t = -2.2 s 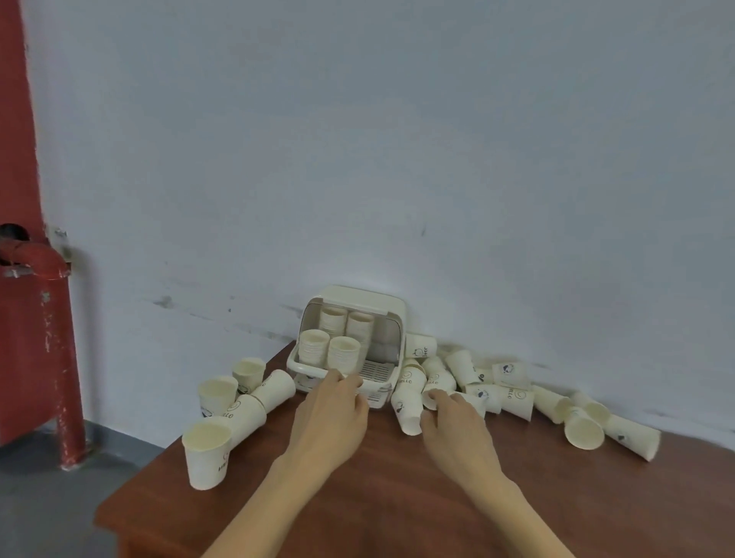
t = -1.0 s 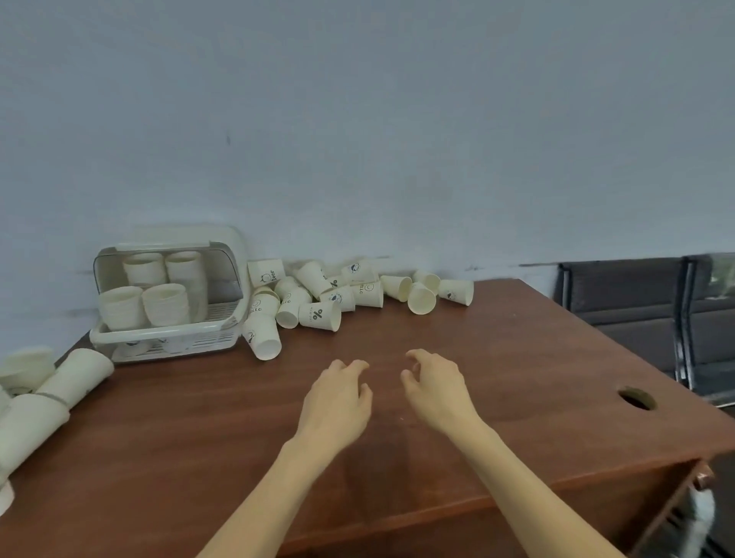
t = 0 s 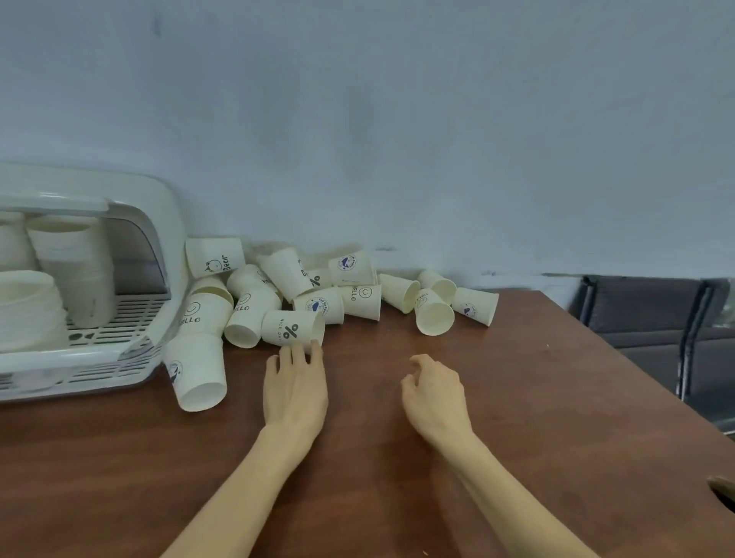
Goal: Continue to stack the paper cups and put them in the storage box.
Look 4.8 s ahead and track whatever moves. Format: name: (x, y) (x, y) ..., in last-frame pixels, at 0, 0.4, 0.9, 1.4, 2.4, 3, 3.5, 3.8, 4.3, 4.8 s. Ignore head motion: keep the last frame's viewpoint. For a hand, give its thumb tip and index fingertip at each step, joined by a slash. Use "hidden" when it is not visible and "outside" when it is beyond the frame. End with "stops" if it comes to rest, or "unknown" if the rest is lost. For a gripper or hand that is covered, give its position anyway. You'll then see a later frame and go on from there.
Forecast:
paper cup with percent sign: (293, 329) (313, 329) (325, 331) (313, 327) outside outside outside outside outside outside
HELLO smiley paper cup: (433, 313) (433, 313) (431, 306) (414, 321) (33, 361) outside outside stops
left hand: (307, 384)/(308, 346) (307, 375)/(308, 348) (313, 359)/(320, 352) (304, 356)/(309, 346) outside outside outside outside outside outside
right hand: (413, 373)/(411, 355) (414, 338)/(411, 345) (418, 313)/(428, 314) (416, 327)/(412, 330) (7, 359)/(31, 372) outside outside/(6, 298) outside/(5, 304) outside/(4, 281) outside

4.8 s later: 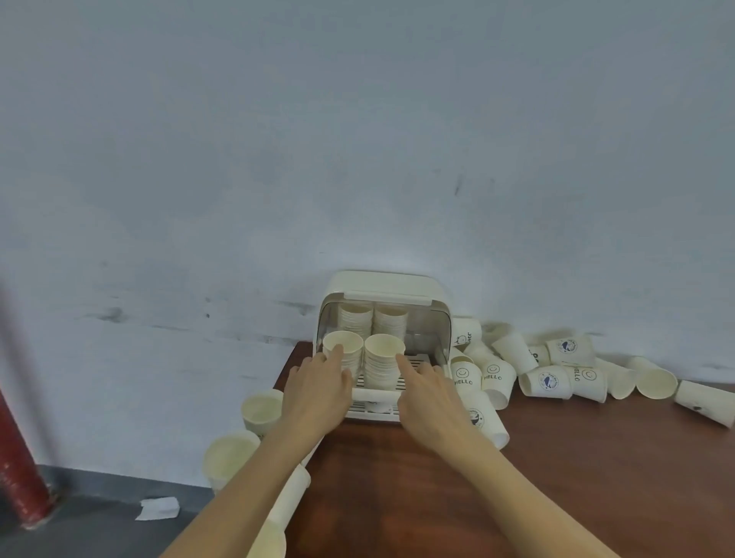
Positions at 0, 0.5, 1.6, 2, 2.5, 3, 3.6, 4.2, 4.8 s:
white printed paper cup: (266, 543) (266, 543) (253, 538) (233, 492) (221, 455) (266, 409) (336, 309) (345, 340) (342, 339)
HELLO smiley paper cup: (292, 492) (292, 492) (292, 492) (292, 492) (266, 515) (334, 500) (392, 422) (396, 399) (385, 323)
left hand: (344, 362)/(340, 342) (284, 466)/(293, 430) outside (204, 541)/(212, 546) (181, 495)/(187, 489) (256, 427)/(262, 430) (329, 305)/(327, 315) (337, 340)/(335, 344) (346, 353)/(340, 332)
right hand: (410, 390)/(398, 346) (390, 478)/(377, 418) outside/(323, 496) (293, 496)/(294, 492) (250, 501)/(283, 483) (361, 476)/(355, 497) (401, 413)/(399, 421) (407, 396)/(403, 405) (398, 317)/(397, 326)

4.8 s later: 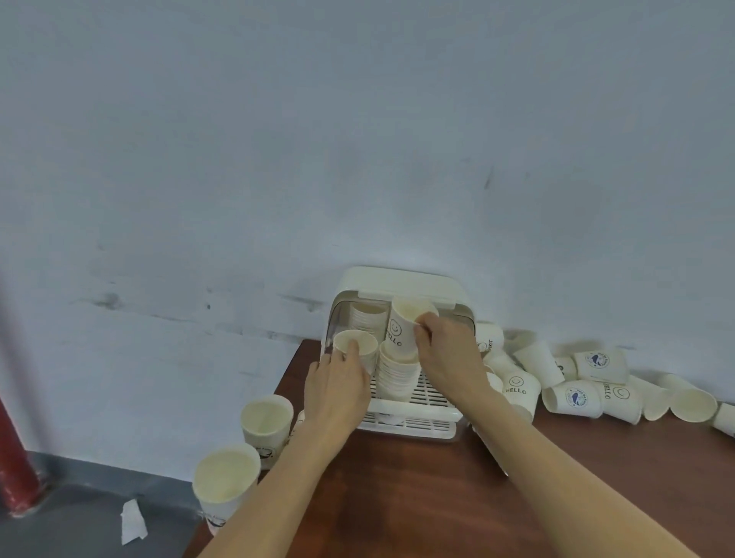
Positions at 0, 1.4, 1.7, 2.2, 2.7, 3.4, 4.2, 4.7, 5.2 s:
stack of paper cups: (358, 353) (382, 358) (403, 360) (433, 356) (447, 360) (444, 365) stops
stack of paper cups: (399, 373) (441, 355) (437, 348) (446, 325) stops
paper cup with blue logo: (511, 448) (511, 448) (511, 448) (511, 448) (511, 448) (511, 448) (521, 449) (540, 466) (532, 462)
left hand: (359, 360)/(353, 336) (386, 365)/(380, 349) (407, 362)/(401, 349) (437, 358)/(432, 349) (449, 366)/(445, 342) (500, 433)/(492, 391) (525, 429)/(506, 405) (553, 475)/(524, 436) (527, 447)/(518, 447)
right hand: (421, 324)/(419, 333) (455, 358)/(459, 347) (451, 350)/(451, 340) (472, 351)/(466, 335) (491, 380)/(479, 358) (581, 476)/(561, 436) (660, 508)/(633, 459) (615, 486)/(588, 446) (577, 444)/(557, 417)

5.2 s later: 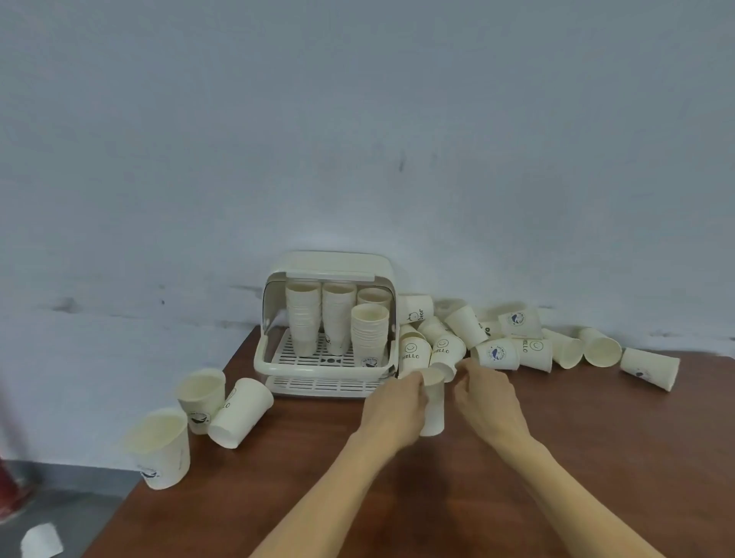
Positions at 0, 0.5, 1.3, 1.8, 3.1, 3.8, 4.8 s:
paper cup with blue logo: (430, 402) (359, 348) (313, 326) (306, 337) (293, 348) (291, 348) (288, 352)
HELLO smiley paper cup: (413, 356) (412, 362) (415, 375) (405, 332) (329, 350) stops
left hand: (422, 388)/(417, 390) (353, 339)/(352, 344) (308, 313)/(305, 319) (300, 329)/(302, 334) (286, 351)/(295, 344) (289, 358)/(293, 353) (359, 422)/(364, 387)
right hand: (465, 382)/(454, 363) (420, 352)/(422, 343) (417, 361)/(422, 360) (402, 331)/(407, 347) (333, 360)/(334, 361) (335, 363)/(334, 354) (419, 424)/(425, 390)

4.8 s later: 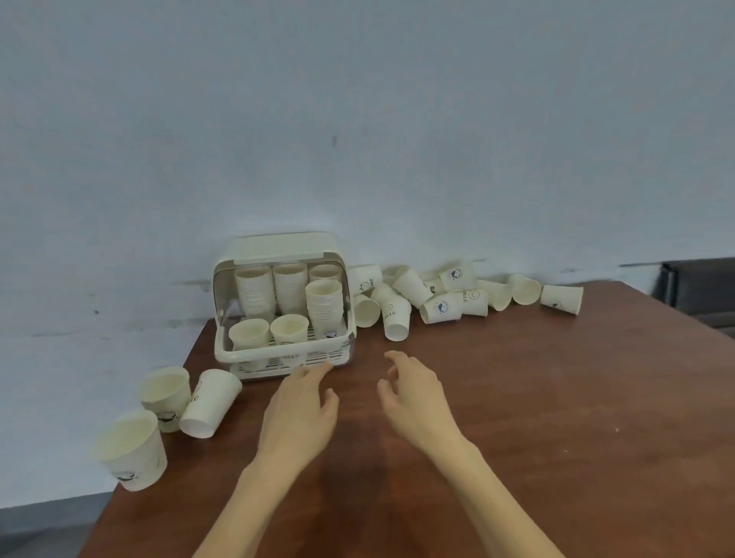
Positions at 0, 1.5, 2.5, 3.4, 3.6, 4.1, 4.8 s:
HELLO smiley paper cup: (396, 318) (403, 328) (390, 312) (291, 310) (262, 291) (231, 291) (243, 314)
paper cup with blue logo: (441, 307) (441, 307) (436, 308) (341, 284) (309, 280) (293, 280) (287, 290)
left hand: (330, 384)/(330, 354) (405, 302)/(401, 301) (392, 304)/(394, 309) (290, 310)/(295, 311) (264, 296)/(269, 295) (223, 286)/(231, 288) (232, 305)/(238, 311)
right hand: (382, 374)/(384, 346) (433, 319)/(432, 308) (444, 307)/(447, 312) (353, 283)/(348, 284) (319, 280)/(313, 281) (303, 285)/(296, 280) (298, 296)/(290, 292)

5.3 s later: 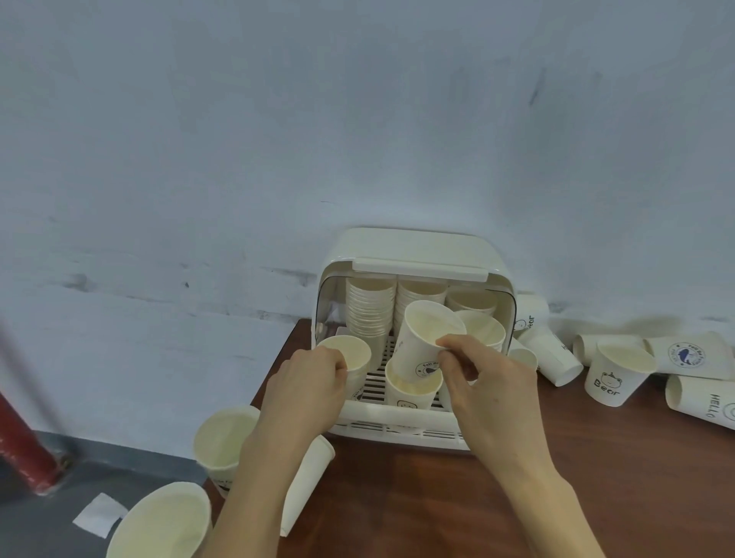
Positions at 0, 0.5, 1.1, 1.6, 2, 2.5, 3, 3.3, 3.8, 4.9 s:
paper cup with blue logo: (427, 339) (425, 344) (416, 365) (412, 369) (411, 368) (411, 371) (411, 371) (411, 371) (411, 371) hidden
paper cup with deer drawing: (618, 373) (618, 373) (618, 373) (618, 373) (618, 373) (618, 373) (618, 373) (618, 373) (616, 367) outside
left hand: (337, 359)/(345, 364) (345, 364)/(352, 367) (344, 368)/(350, 373) (347, 372)/(353, 371) (349, 372)/(354, 374) (364, 354)/(358, 337) (479, 378)/(486, 367) (632, 389)/(633, 376) (619, 396)/(619, 387) (716, 341)/outside
right hand: (445, 353)/(433, 344) (444, 359)/(431, 347) (428, 375)/(416, 367) (422, 383)/(411, 381) (423, 385)/(411, 373) (438, 383)/(421, 346) (562, 360)/(543, 329) (639, 386)/(624, 358) (651, 383)/(635, 366) outside

